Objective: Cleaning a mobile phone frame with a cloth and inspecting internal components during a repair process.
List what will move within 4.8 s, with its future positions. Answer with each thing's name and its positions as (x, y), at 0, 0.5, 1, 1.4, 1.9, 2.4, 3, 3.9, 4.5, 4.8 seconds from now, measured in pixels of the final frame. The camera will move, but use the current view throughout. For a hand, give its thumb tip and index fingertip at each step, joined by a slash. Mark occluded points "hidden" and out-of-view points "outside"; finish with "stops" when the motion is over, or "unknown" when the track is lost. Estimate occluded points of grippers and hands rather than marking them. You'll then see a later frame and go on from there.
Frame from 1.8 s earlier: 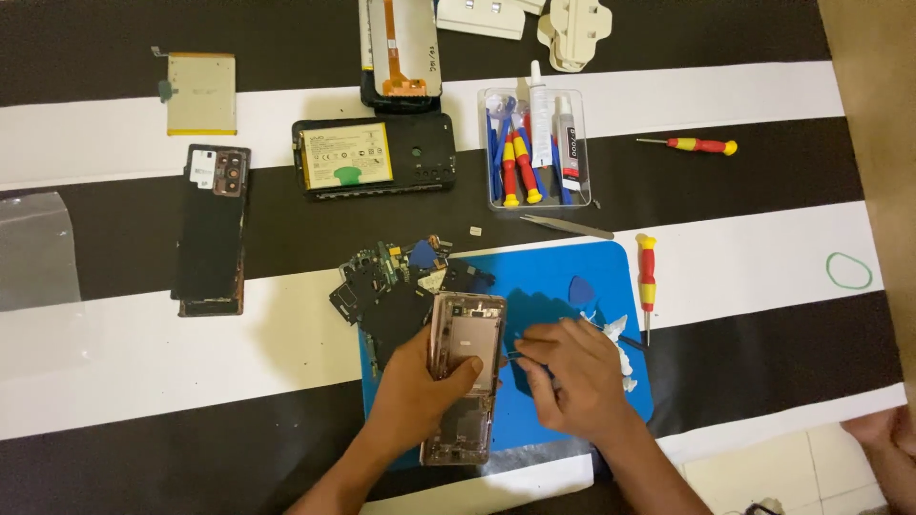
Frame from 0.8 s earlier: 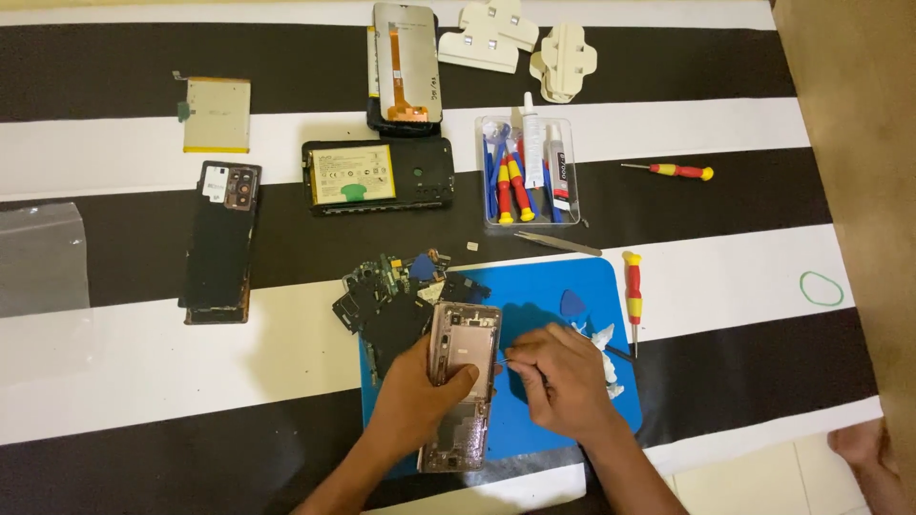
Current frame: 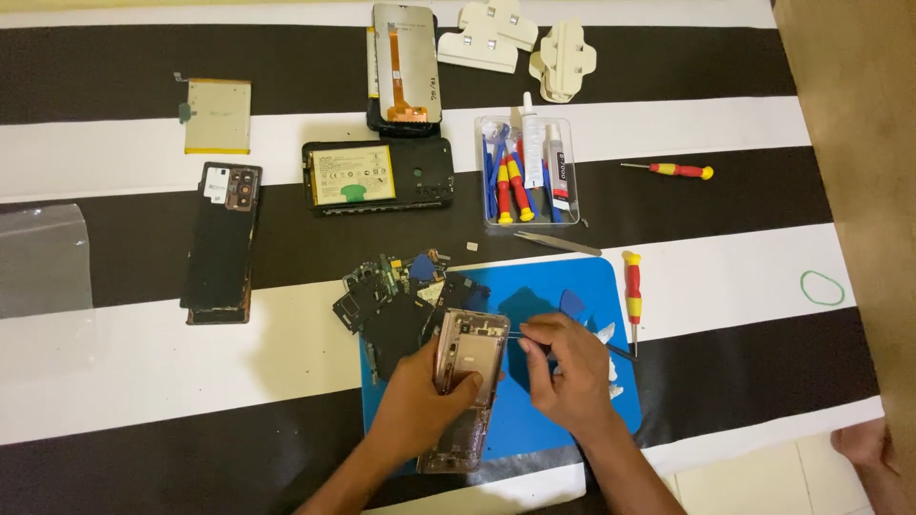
rose-gold phone frame: (462, 392) (462, 394) (465, 396) (470, 402) (472, 404) (467, 398) (464, 400) (469, 405) (476, 407) (478, 409)
left hand: (476, 375)/(478, 346) (476, 380)/(475, 352) (473, 385)/(473, 351) (484, 394)/(476, 348) (480, 390)/(475, 357) (465, 360)/(473, 335) (467, 359)/(471, 353) (475, 358)/(476, 351) (484, 360)/(476, 364) (486, 365)/(474, 369)
right hand: (522, 341)/(523, 335) (524, 338)/(528, 333) (523, 338)/(527, 334) (519, 335)/(524, 331) (517, 332)/(520, 328) (522, 343)/(527, 330) (520, 345)/(518, 331) (516, 346)/(515, 328) (501, 341)/(503, 326) (496, 344)/(498, 328)

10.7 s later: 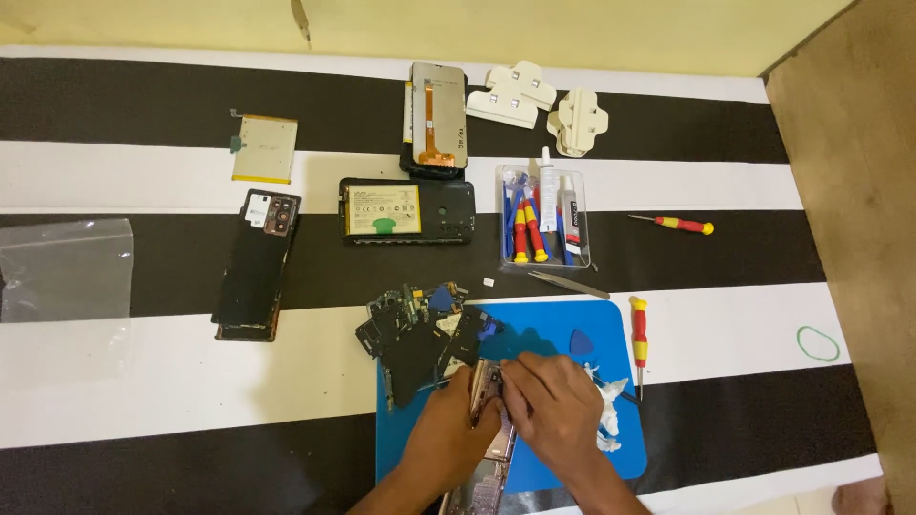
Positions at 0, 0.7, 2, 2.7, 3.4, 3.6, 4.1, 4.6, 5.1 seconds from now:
rose-gold phone frame: (492, 443) (484, 439) (467, 438) (477, 470) (481, 457) (479, 462) (476, 460) (477, 451) (477, 451)
black tweezers: (565, 386) (576, 380) (680, 413) (581, 436) (600, 430) (599, 426) (599, 418) (698, 398) (698, 380)
left hand: (498, 399)/(488, 401) (495, 396)/(485, 400) (479, 392)/(477, 382) (509, 434)/(505, 405) (511, 438)/(523, 399) (514, 448)/(528, 402) (481, 502)/(480, 421) (476, 499)/(481, 427) (464, 490)/(469, 435)
right hand: (501, 375)/(504, 366) (527, 366)/(527, 358) (646, 383)/(657, 368) (564, 431)/(566, 405) (581, 421)/(582, 392) (583, 419)/(583, 389) (584, 413)/(586, 382) (680, 383)/(685, 367) (689, 370)/(695, 353)

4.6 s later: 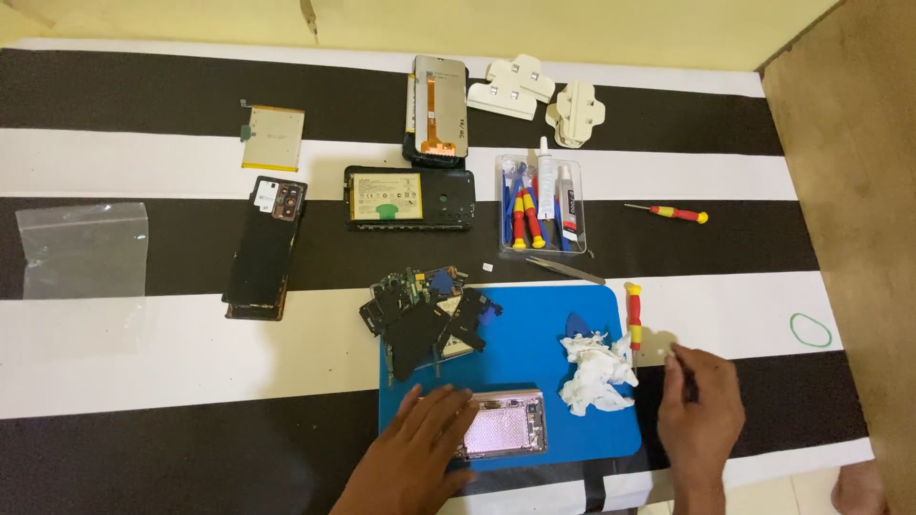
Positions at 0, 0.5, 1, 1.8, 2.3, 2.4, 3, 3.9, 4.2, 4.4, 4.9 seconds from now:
left hand: (473, 475)/(478, 406) (461, 465)/(466, 413) (465, 467)/(461, 409) (442, 481)/(429, 414) (422, 468)/(408, 402) (422, 470)/(407, 402) (423, 468)/(412, 404) (418, 462)/(407, 400) (398, 414)/(390, 365) (407, 383)/(403, 337) (371, 323)/(359, 281)
right hand: (670, 363)/(674, 347) (680, 352)/(685, 336) (562, 320)/(563, 297) (490, 325)/(487, 294) (490, 320)/(484, 294) (492, 320)/(485, 295) (493, 322)/(485, 297) (509, 306)/(505, 299) (525, 296)/(518, 290) (505, 308)/(500, 293) (506, 310)/(498, 298)

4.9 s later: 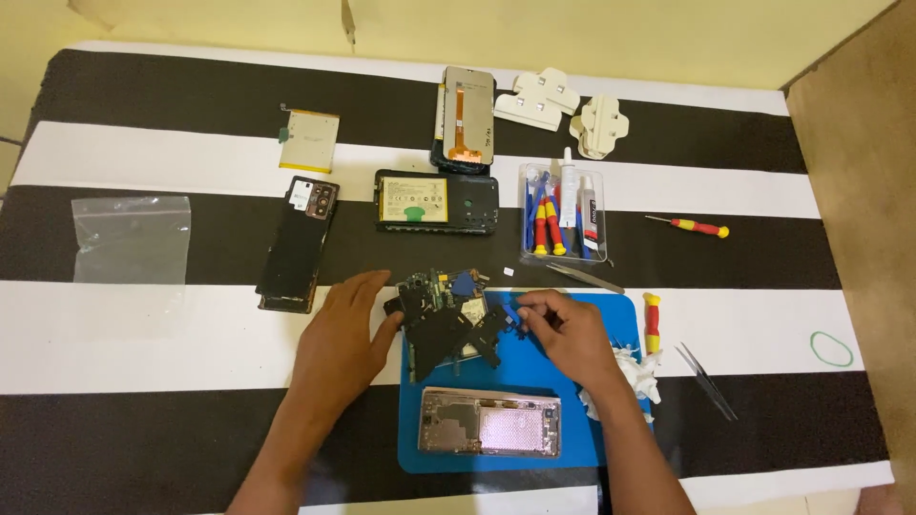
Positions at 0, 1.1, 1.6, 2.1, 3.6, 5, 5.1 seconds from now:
rose-gold phone frame: (490, 423) (490, 423) (485, 427) (537, 457) (532, 432) stops
small black speaker module: (396, 308) (396, 308) (396, 308) (396, 308) (396, 307) (483, 348) (495, 353)
left hand: (395, 316)/(386, 276) (391, 318)/(385, 284) (393, 320)/(385, 284) (391, 317)/(387, 281) (394, 319)/(390, 286) (447, 353)/(474, 372) (463, 359)/(477, 382)
right hand: (525, 311)/(518, 299) (543, 337)/(539, 320) (510, 469)/(506, 393) (566, 484)/(533, 435) (527, 455)/(566, 422) (536, 396)/(538, 358) (523, 377)/(518, 349)

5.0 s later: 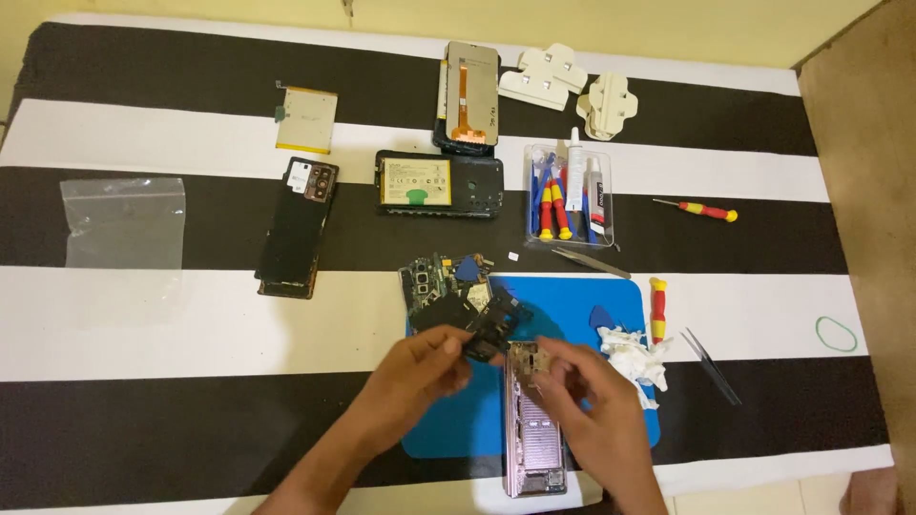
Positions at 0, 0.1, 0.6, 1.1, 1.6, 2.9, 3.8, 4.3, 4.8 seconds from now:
small black speaker module: (490, 332) (502, 337) (565, 299) (543, 310) (544, 308) (544, 308) (544, 308) (544, 308) hidden
black cover with charging coil sheet: (447, 315) (447, 315) (447, 315) (447, 315) (447, 315) (459, 319) (465, 306) (485, 297) (584, 286)
left hand: (453, 337)/(480, 356) (469, 343)/(484, 366) (427, 310)/(442, 301) (408, 280)/(402, 250) (422, 285)/(415, 259) (455, 349)/(421, 308) (450, 339)/(416, 305) (471, 328)/(440, 291) (560, 306)/(544, 268)
right hand: (543, 380)/(545, 342) (530, 361)/(525, 332) (587, 291)/(581, 308) (560, 290)/(564, 301) (567, 281)/(564, 290) (555, 298)/(555, 289) (502, 344)/(518, 269) (526, 343)/(550, 275) (605, 337)/(643, 283)

